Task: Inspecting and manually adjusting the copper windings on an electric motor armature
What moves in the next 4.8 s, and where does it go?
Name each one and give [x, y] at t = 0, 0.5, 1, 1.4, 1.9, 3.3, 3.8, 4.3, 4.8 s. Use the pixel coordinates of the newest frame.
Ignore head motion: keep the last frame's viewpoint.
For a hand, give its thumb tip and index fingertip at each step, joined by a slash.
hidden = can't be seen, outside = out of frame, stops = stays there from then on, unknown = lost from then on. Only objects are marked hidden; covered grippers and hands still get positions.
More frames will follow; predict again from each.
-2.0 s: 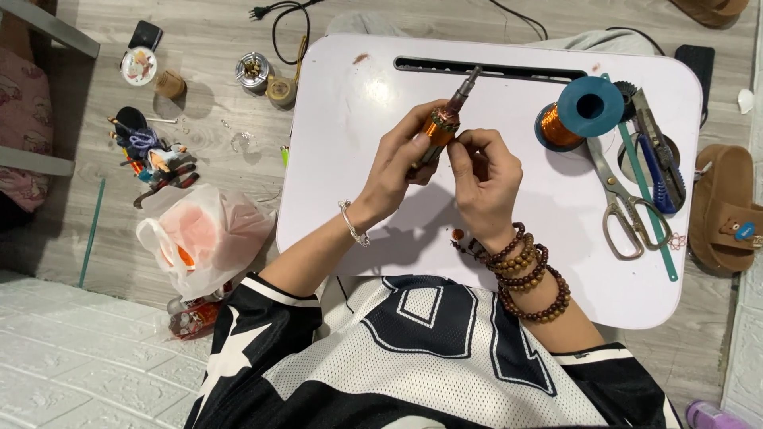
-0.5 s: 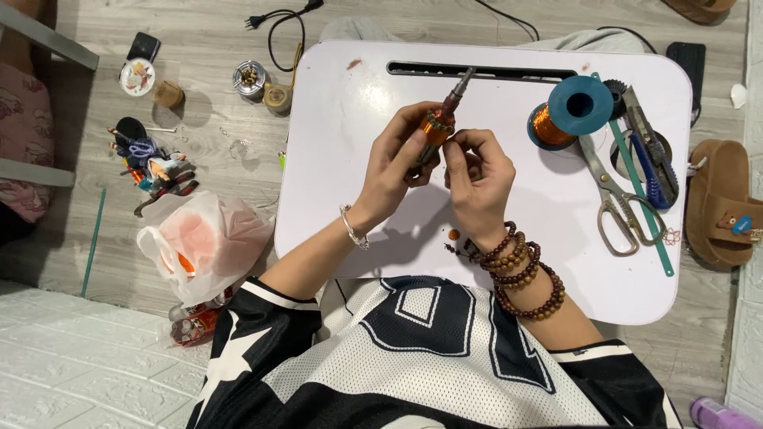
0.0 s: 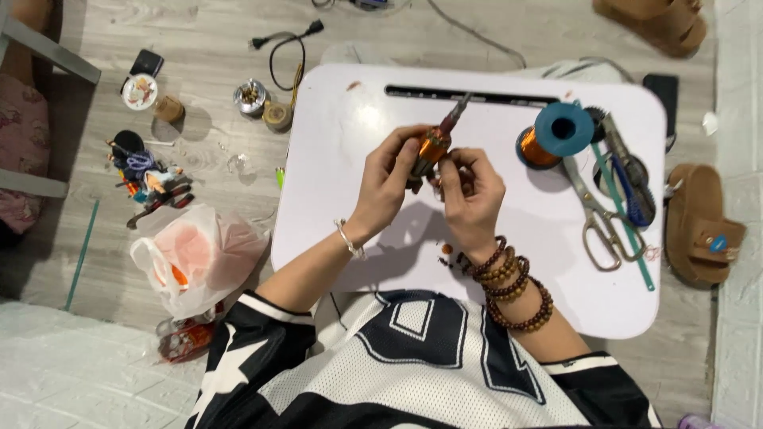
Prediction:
copper-wound motor armature: [434, 145] [467, 88] [546, 56] [551, 68] [530, 79] [541, 64] [530, 72] stops
left hand: [412, 141]/[434, 127] [447, 107]/[471, 60] [505, 93]/[552, 8] [507, 101]/[549, 14] [514, 124]/[546, 25] [496, 83]/[536, 6] [497, 91]/[547, 11] [506, 109]/[545, 27] [522, 114]/[546, 23]
right hand: [445, 158]/[439, 161] [487, 115]/[481, 114] [579, 78]/[563, 84] [586, 89]/[573, 90] [564, 108]/[568, 112] [557, 102]/[564, 103] [554, 99]/[565, 113] [560, 104]/[562, 116] [543, 106]/[559, 119]

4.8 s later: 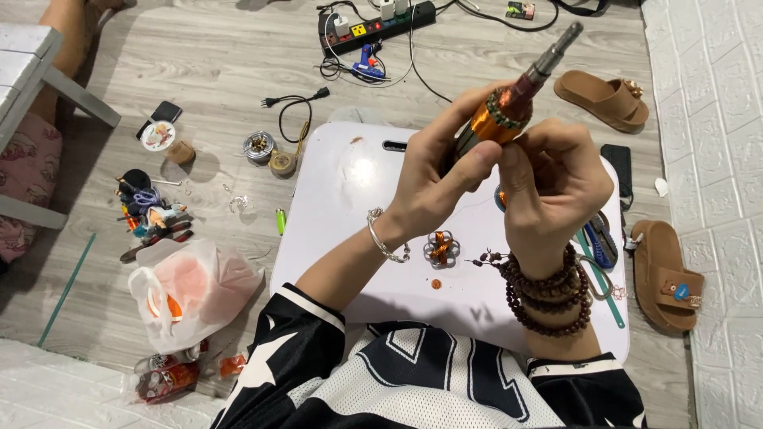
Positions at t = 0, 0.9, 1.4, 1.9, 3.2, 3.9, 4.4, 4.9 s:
copper-wound motor armature: [497, 119] [492, 132] [490, 129] [488, 130] [486, 134] [499, 110] [497, 116] [491, 124]
left hand: [495, 146]/[508, 89] [496, 164]/[510, 106] [493, 161]/[514, 100] [487, 154]/[522, 104] [472, 154]/[511, 118] [478, 120]/[506, 71] [482, 137]/[509, 75] [472, 139]/[508, 85]
right hand: [509, 142]/[522, 153] [509, 152]/[520, 153] [506, 152]/[517, 152] [509, 149]/[517, 151] [501, 151]/[512, 153] [517, 127]/[522, 135] [517, 133]/[519, 142] [513, 139]/[513, 141]

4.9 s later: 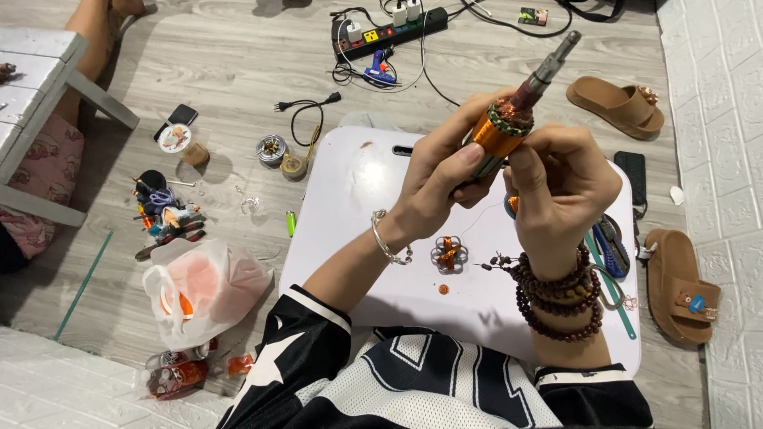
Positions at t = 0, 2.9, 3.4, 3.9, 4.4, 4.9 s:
copper-wound motor armature: [500, 132] hidden hidden [464, 114] [503, 104] [511, 108]

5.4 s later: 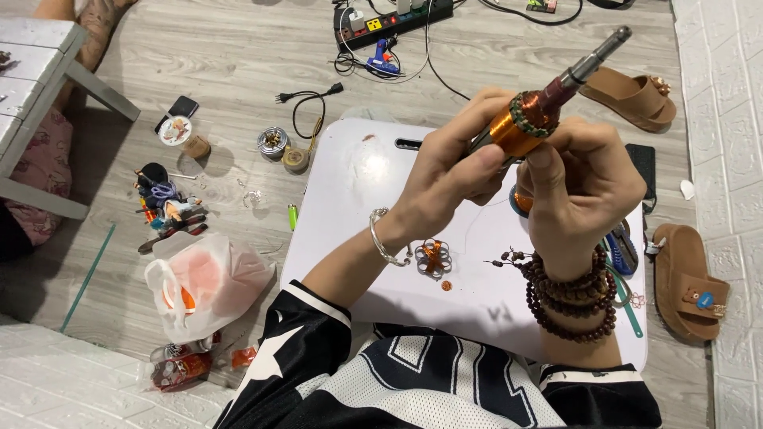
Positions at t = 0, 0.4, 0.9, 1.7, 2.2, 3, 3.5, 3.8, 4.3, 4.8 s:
copper-wound motor armature: [520, 127] [523, 130] [513, 138] [508, 145] [504, 148] [508, 147] [508, 149] [507, 152] [518, 143] [510, 150]
left hand: [496, 150]/[535, 108] [501, 149]/[541, 84] [487, 161]/[529, 102] [488, 167]/[523, 104] [486, 175]/[520, 111] [487, 172]/[530, 110] [490, 172]/[530, 112] [500, 188]/[534, 117] [497, 166]/[542, 87] [490, 174]/[529, 113]
right hand: [542, 147]/[543, 147] [545, 151]/[550, 154] [532, 161]/[539, 158] [530, 167]/[537, 163] [524, 166]/[537, 170] [537, 167]/[544, 166] [540, 163]/[546, 168] [540, 163]/[544, 166] [547, 162]/[549, 163] [527, 177]/[541, 170]

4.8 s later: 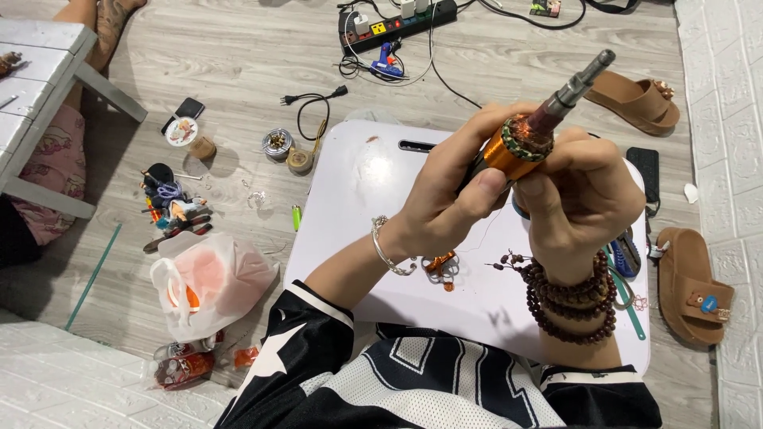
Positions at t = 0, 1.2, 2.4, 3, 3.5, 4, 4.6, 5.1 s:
copper-wound motor armature: [515, 150] [504, 149] [514, 162] [514, 162] stops
left hand: [496, 173]/[534, 114] [488, 181]/[522, 119] [480, 185]/[534, 122] [500, 187]/[532, 124] [512, 199]/[541, 125] [520, 204]/[543, 124] [493, 189]/[533, 130] [497, 191]/[538, 134]
right hand: [532, 176]/[546, 170] [521, 171]/[530, 166] [544, 170]/[549, 156] [544, 170]/[550, 163] [548, 167]/[556, 158] [540, 167]/[547, 145] [538, 166]/[533, 142] [540, 168]/[538, 155]

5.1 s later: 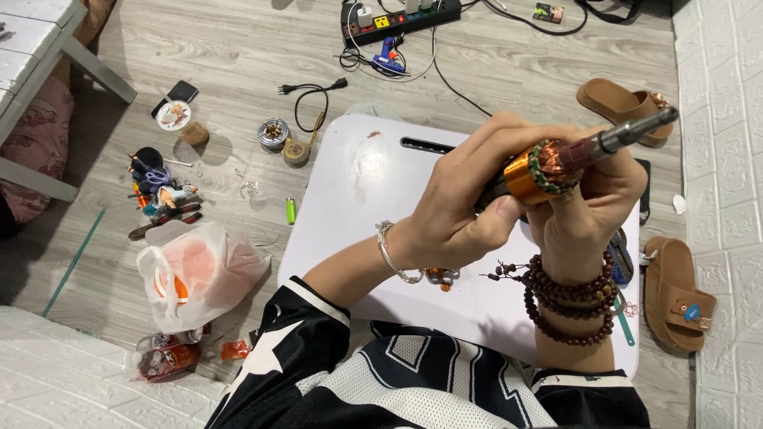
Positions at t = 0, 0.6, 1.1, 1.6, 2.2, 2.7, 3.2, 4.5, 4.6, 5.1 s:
copper-wound motor armature: [536, 173] [540, 152] [537, 153] [540, 154] [541, 147] [544, 152] [549, 141] [551, 140] [557, 135] [534, 126]
left hand: [517, 195]/[565, 139] [510, 161]/[557, 106] [520, 177]/[566, 112] [518, 172]/[561, 116] [532, 169]/[565, 102] [533, 185]/[574, 113] [523, 145]/[562, 86] [523, 157]/[567, 88] [524, 150]/[568, 87] [522, 147]/[558, 88]
right hand: [561, 174]/[555, 160] [576, 170]/[563, 165] [577, 166]/[569, 169] [583, 171]/[572, 170] [551, 172]/[559, 165] [561, 202]/[558, 176] [565, 185]/[565, 163] [565, 161]/[566, 150] [573, 162]/[573, 154] [546, 159]/[553, 148]

